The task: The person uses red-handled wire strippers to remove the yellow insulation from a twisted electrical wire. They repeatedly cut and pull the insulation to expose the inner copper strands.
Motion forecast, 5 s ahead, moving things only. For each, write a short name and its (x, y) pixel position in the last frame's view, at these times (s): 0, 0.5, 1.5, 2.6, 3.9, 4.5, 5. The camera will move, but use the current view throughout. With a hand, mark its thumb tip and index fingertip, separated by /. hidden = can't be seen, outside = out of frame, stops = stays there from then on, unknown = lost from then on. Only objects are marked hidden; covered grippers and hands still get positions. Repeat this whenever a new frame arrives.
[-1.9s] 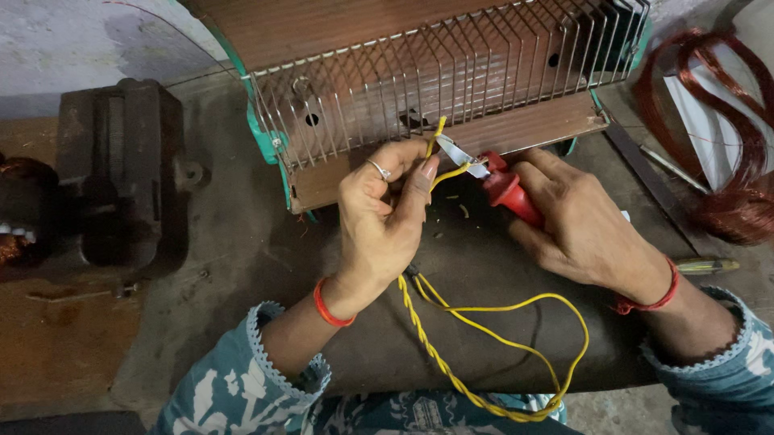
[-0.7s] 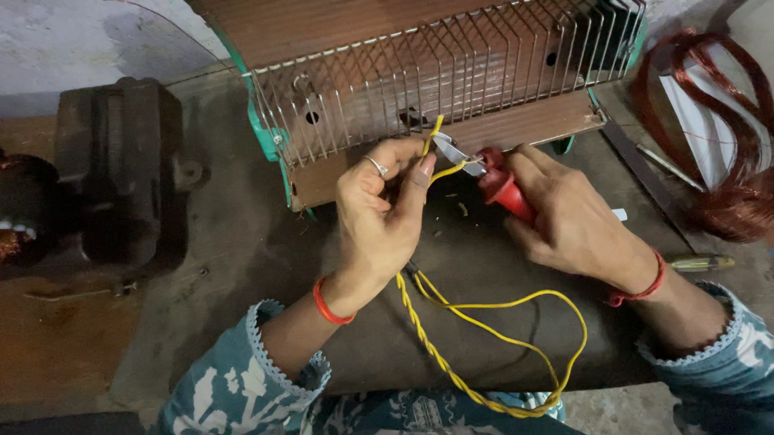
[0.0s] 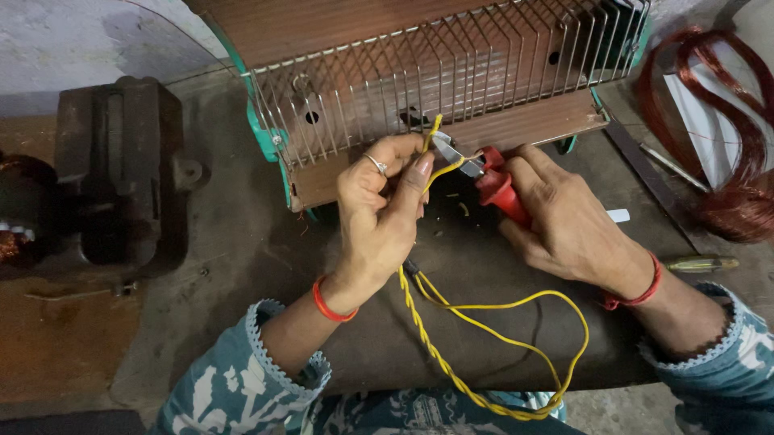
red-handled wire cutters: (495, 182) (498, 186) (500, 226) (506, 243) stops
twisted yellow electrical wire: (418, 323) (418, 325) (414, 325) (408, 330) stops
left hand: (429, 160)/(434, 151) (431, 160)/(435, 152) (446, 174)/(454, 175) (464, 201)/(459, 201) (469, 193)/(478, 199) (461, 195)/(457, 199) (467, 189)/(464, 188)
right hand: (506, 225)/(503, 183) (511, 222)/(500, 180) (508, 257)/(499, 197) (492, 191)/(499, 190) (487, 185)/(482, 177) (496, 174)/(498, 197) (515, 136)/(509, 143)

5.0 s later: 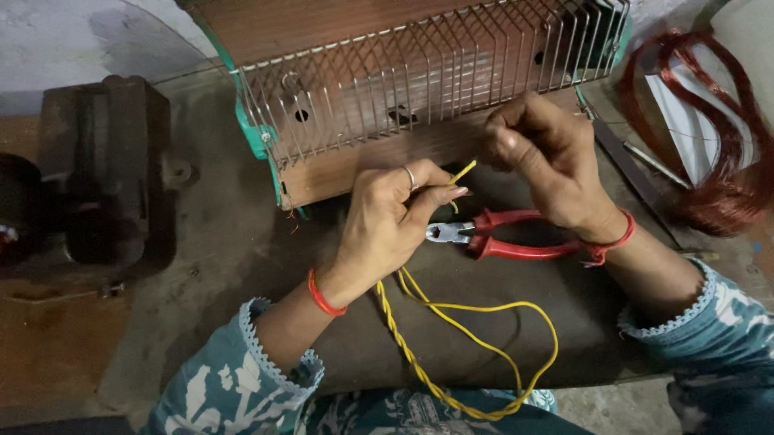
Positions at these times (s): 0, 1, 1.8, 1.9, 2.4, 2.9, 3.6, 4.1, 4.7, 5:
red-handled wire cutters: (496, 240) (496, 240) (485, 225) (496, 220) (519, 175) (511, 165) (510, 166) (506, 167) (502, 168) (497, 167)
left hand: (455, 187)/(452, 187) (447, 178)/(439, 178) (434, 163)/(422, 167) (427, 161)/(422, 164) (422, 155)/(419, 156) (418, 155)/(421, 150) (420, 158)/(423, 155) (421, 158)/(424, 154) (421, 158)/(422, 154) (416, 156)/(417, 151)
right hand: (502, 134)/(497, 141) (473, 215)/(483, 202) (495, 262)/(479, 221) (541, 254)/(520, 213) (551, 214)/(514, 175) (549, 206)/(506, 181) (543, 204)/(498, 180) (536, 206)/(499, 180) (539, 207)/(503, 186) (530, 210)/(499, 177)

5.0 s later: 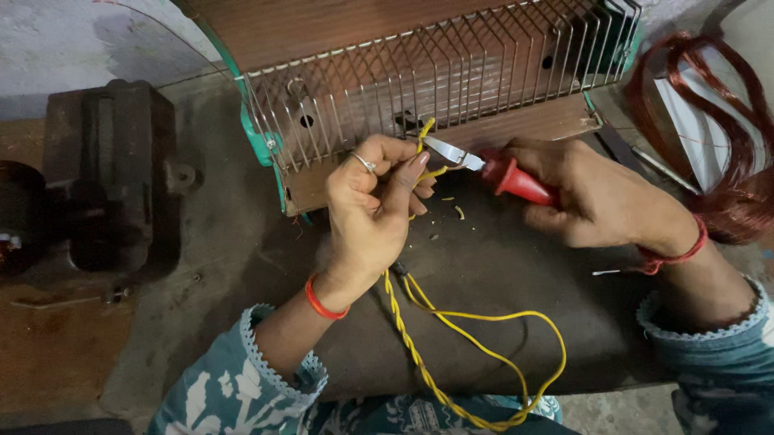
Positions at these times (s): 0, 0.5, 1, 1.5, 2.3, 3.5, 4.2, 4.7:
right hand: (536, 218)/(504, 184) (525, 212)/(511, 185) (524, 214)/(502, 181) (521, 210)/(504, 185) (522, 213)/(519, 194) (519, 213)/(491, 183) (512, 214)/(505, 192) (515, 217)/(482, 175)

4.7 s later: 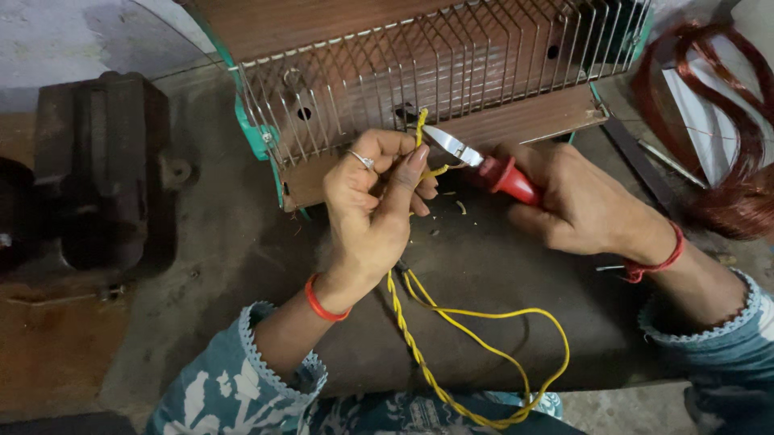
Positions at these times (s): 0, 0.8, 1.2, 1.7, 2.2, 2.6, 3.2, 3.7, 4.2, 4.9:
right hand: (521, 213)/(486, 170) (518, 218)/(480, 177) (511, 217)/(475, 175) (513, 217)/(476, 173) (508, 220)/(474, 173) (498, 221)/(491, 169) (488, 211)/(486, 149) (492, 205)/(509, 144) (509, 228)/(486, 186) (504, 223)/(489, 187)

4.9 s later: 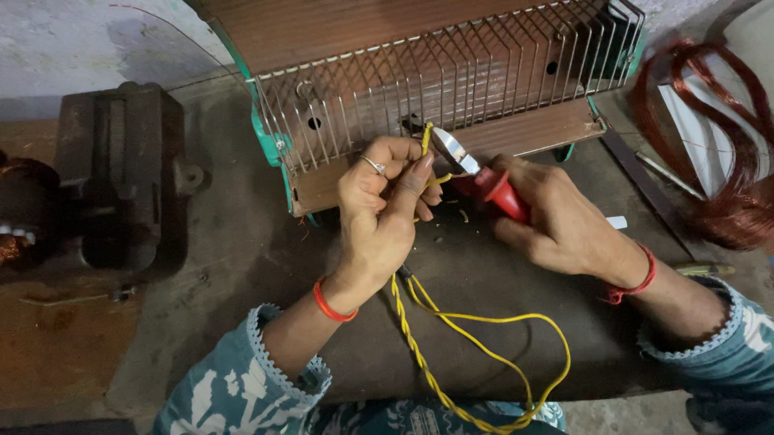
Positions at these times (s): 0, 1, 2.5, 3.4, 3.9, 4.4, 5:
red-handled wire cutters: (491, 186) (493, 182) (496, 174) (504, 177) (512, 168) (516, 169) (508, 177)
left hand: (425, 162)/(428, 162) (429, 163)/(427, 164) (433, 167)/(432, 164) (438, 172)/(437, 164) (436, 163)/(439, 159) (439, 163)/(436, 160) (432, 165)/(431, 155)
right hand: (505, 227)/(490, 193) (505, 220)/(495, 178) (506, 198)/(524, 166) (510, 200)/(505, 152) (536, 207)/(528, 156) (534, 206)/(522, 169) (524, 217)/(511, 177)

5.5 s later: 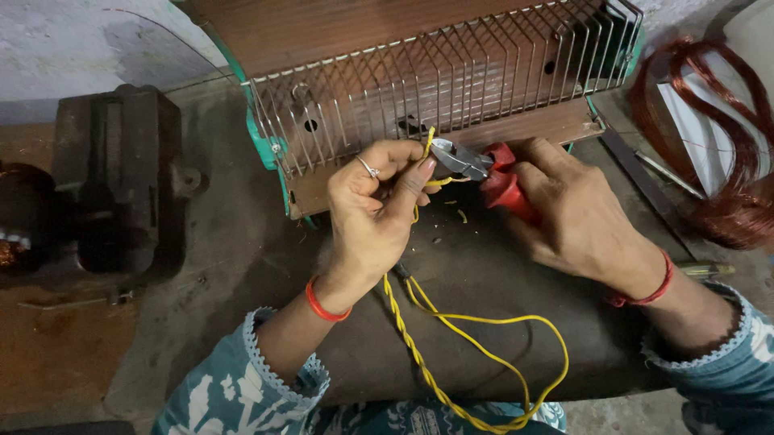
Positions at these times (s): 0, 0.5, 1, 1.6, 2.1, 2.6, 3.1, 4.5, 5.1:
red-handled wire cutters: (499, 179) (499, 182) (499, 183) (499, 183) (499, 185) (524, 179) (531, 211) (518, 174) (507, 183)
left hand: (428, 166)/(427, 154) (431, 167)/(430, 154) (427, 167)/(429, 154) (429, 168)/(429, 158) (430, 168)/(430, 161) (431, 163)/(436, 154) (440, 174)/(449, 164) (436, 168)/(438, 160) (435, 163)/(439, 155)
right hand: (513, 220)/(505, 178) (514, 218)/(506, 178) (514, 222)/(506, 178) (514, 223)/(504, 182) (512, 216)/(500, 173) (543, 214)/(525, 182) (564, 246)/(552, 241) (540, 212)/(530, 164) (522, 223)/(517, 183)

